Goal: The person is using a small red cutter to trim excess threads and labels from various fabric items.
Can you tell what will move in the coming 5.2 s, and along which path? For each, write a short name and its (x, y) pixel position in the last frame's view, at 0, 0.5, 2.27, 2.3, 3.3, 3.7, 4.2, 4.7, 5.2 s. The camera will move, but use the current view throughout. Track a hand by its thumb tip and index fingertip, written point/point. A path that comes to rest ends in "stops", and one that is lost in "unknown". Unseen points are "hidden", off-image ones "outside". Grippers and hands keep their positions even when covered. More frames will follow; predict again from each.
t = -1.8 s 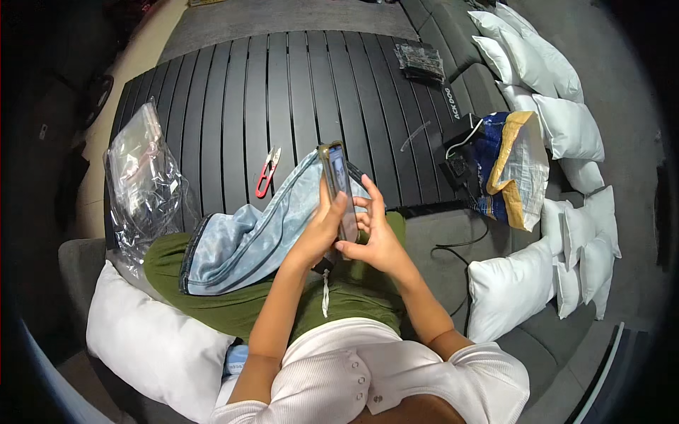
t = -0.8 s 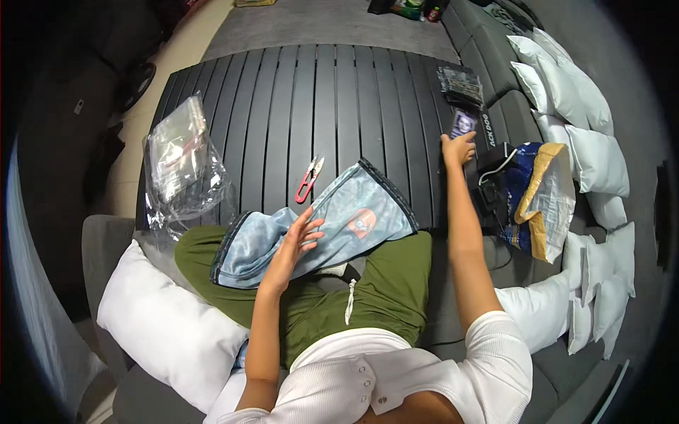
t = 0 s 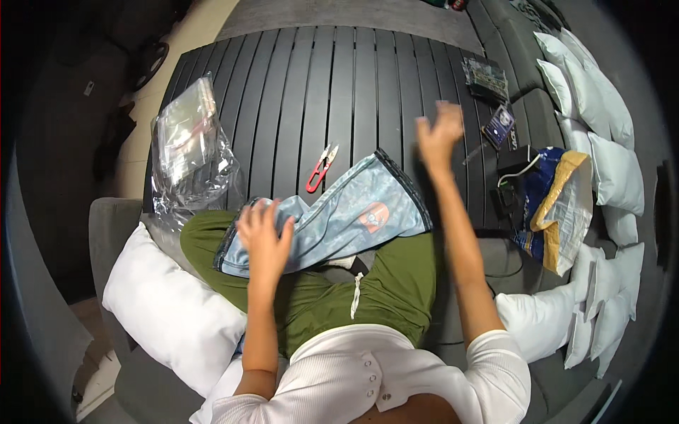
red thread cutter: (321, 169) (321, 169) (321, 169) (321, 169) (321, 169) (321, 169) (321, 169) (357, 173) (408, 200)
light blue fabric sleeve with black trim: (324, 225) (319, 247) (323, 238) (323, 238) (276, 269) (291, 266) (258, 290) (248, 310) (205, 304)
left hand: (291, 223)/(274, 205) (253, 234)/(246, 222) (300, 166)/(297, 164) (296, 165)/(293, 163) (376, 206)/(399, 224) (391, 249)/(401, 260) (340, 309)/(326, 312) (323, 281)/(338, 274) (324, 261)/(341, 247)
right hand: (421, 120)/(440, 103) (405, 188)/(414, 184) (401, 186)/(403, 176) (400, 186)/(403, 176) (424, 231)/(414, 199) (426, 228)/(433, 223) (341, 150)/(348, 143) (361, 183)/(370, 165) (420, 184)/(406, 185)

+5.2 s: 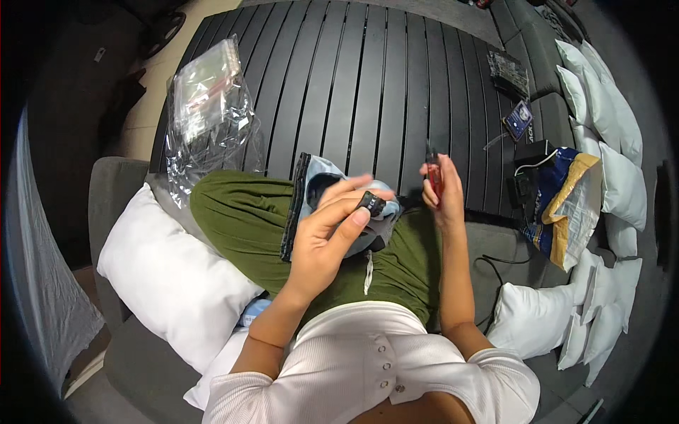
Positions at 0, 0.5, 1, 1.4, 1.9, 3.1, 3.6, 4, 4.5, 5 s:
red thread cutter: (434, 173) (435, 218) (411, 249) (409, 255) (408, 257) (406, 260) (433, 243) (407, 264) (405, 270) (417, 256)
light blue fabric sleeve with black trim: (324, 185) (335, 193) (337, 206) (336, 207) (333, 206) (332, 204) (328, 205) stops
left hand: (366, 216)/(381, 204) (372, 214)/(379, 228) (378, 218)/(386, 246) (382, 221)/(390, 249) (381, 216)/(377, 251) (381, 220)/(365, 254) (376, 219)/(367, 255) (379, 224)/(369, 257) (380, 233)/(355, 261) (378, 230)/(346, 259)
right hand: (446, 158)/(432, 159) (428, 227)/(430, 226) (398, 268)/(415, 252) (393, 273)/(412, 255) (394, 272)/(409, 254) (390, 276)/(408, 257) (421, 255)/(429, 247) (391, 282)/(409, 259) (389, 285)/(411, 267) (402, 274)/(424, 255)

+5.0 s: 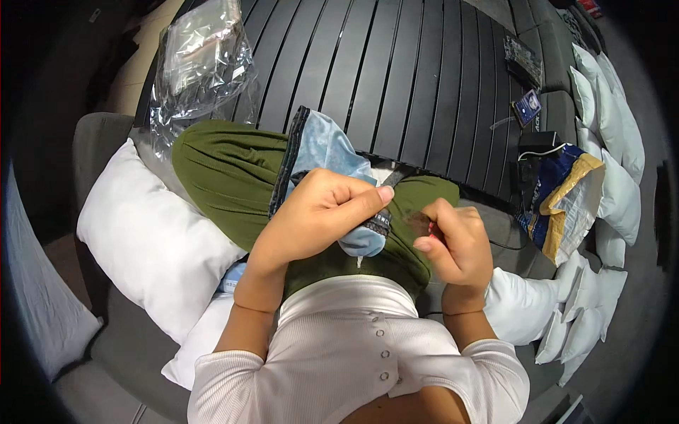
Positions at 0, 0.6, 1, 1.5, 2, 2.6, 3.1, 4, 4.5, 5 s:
red thread cutter: (425, 226) (412, 239) (408, 237) (416, 232) (460, 221) (450, 231) (463, 223) (476, 212) (472, 199) (452, 215)
left hand: (387, 191)/(347, 222) (386, 195)/(354, 225) (386, 193)/(352, 222) (383, 192)/(344, 218) (385, 192)/(347, 221) (386, 190)/(365, 209) (387, 191)/(370, 207) (387, 187)/(375, 202) (363, 165)/(354, 179) (380, 189)/(385, 193)
right hand: (409, 244)/(431, 226) (391, 260)/(419, 237) (389, 259)/(418, 235) (397, 251)/(425, 232) (413, 234)/(445, 218) (403, 209)/(437, 218) (418, 205)/(450, 215) (432, 188)/(461, 203) (429, 188)/(458, 199) (404, 202)/(440, 212)

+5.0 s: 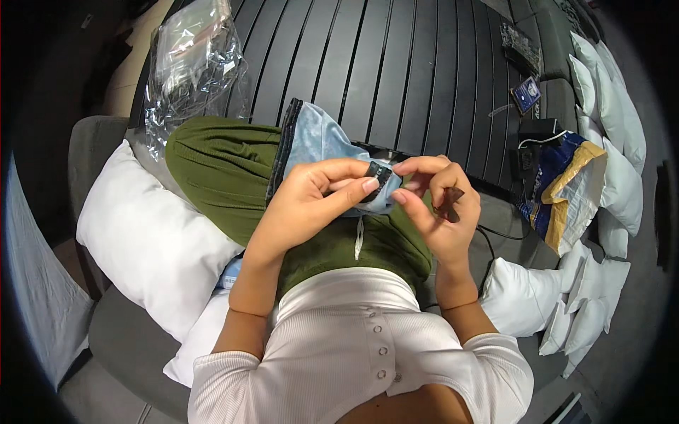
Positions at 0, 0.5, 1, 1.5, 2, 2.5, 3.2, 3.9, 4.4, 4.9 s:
red thread cutter: (449, 205) (459, 215) (461, 214) (479, 212) (473, 198) (445, 197) (448, 190) (438, 197) (431, 202) (415, 208)
light blue fabric sleeve with black trim: (325, 149) (328, 154) (327, 152) (332, 156) (342, 162) (343, 171) (348, 179) (347, 182) (348, 182) (350, 174)
left hand: (372, 179)/(378, 183) (383, 196)/(387, 191) (383, 196)/(388, 190) (389, 209)/(395, 192) (388, 229)/(396, 216) (365, 229)/(377, 226) (337, 228)/(328, 229) (324, 240)/(305, 235) (312, 256)/(295, 241) (366, 250)/(341, 232)
right hand: (398, 192)/(437, 201) (412, 183)/(443, 203) (411, 188)/(444, 204) (430, 185)/(458, 203) (436, 197)/(445, 190) (409, 222)/(414, 222) (418, 216)/(424, 215) (419, 223)/(427, 216) (417, 231)/(421, 222) (399, 239)/(402, 231)

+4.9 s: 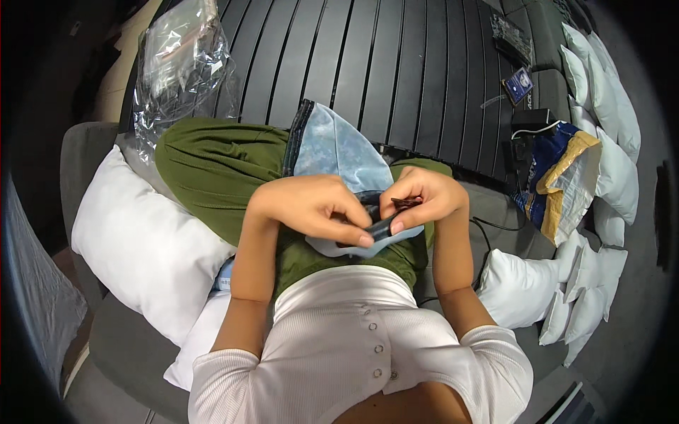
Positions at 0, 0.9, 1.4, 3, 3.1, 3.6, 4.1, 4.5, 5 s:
red thread cutter: (408, 202) (430, 199) (437, 190) (421, 109) (422, 108) (430, 114) stops
light blue fabric sleeve with black trim: (342, 170) (358, 180) (356, 181) (314, 231) (313, 230) (291, 287) (265, 243) (350, 195) (341, 213)
left hand: (360, 246)/(334, 230) (332, 242)/(330, 230) (286, 200)/(292, 203) (318, 250)/(316, 233) (316, 249)/(316, 233) (371, 279)/(357, 250) (238, 287)/(332, 193) (192, 244)/(201, 184) (245, 223)/(223, 220)
right hand: (394, 234)/(396, 226) (420, 233)/(422, 218) (431, 213)/(432, 208) (414, 111)/(425, 96) (415, 111)/(425, 96) (322, 211)/(323, 196) (363, 226)/(356, 214) (461, 252)/(465, 237) (437, 230)/(450, 215)

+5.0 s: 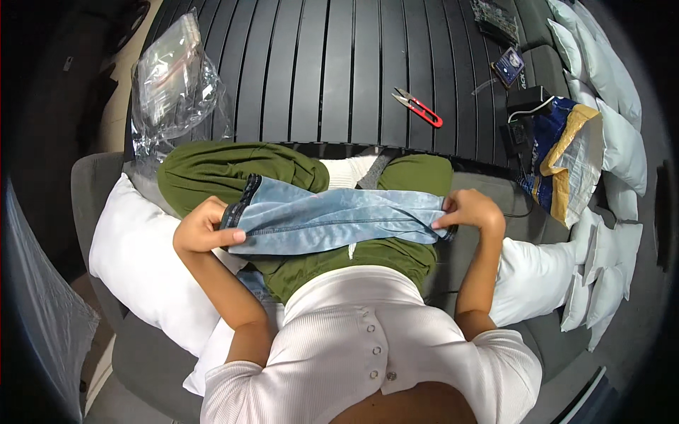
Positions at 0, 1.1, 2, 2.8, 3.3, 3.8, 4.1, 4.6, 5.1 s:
light blue fabric sleeve with black trim: (337, 218) (343, 198) (342, 106) (340, 126) (343, 128) (343, 128) (345, 133) (346, 134) (343, 143)
left hand: (244, 237)/(224, 236) (238, 189)/(230, 210) (143, 125)/(156, 112) (221, 113)/(228, 108) (232, 117)/(226, 105) (235, 131)/(226, 108) (231, 143)/(236, 116) (235, 150)/(237, 119) (281, 158)/(288, 141)
right hand: (440, 224)/(453, 208) (447, 181)/(450, 163) (524, 117)/(532, 102) (474, 119)/(477, 105) (468, 120)/(472, 106) (470, 120)/(474, 107) (471, 118)/(474, 105) (471, 116)/(474, 103) (436, 164)/(421, 120)

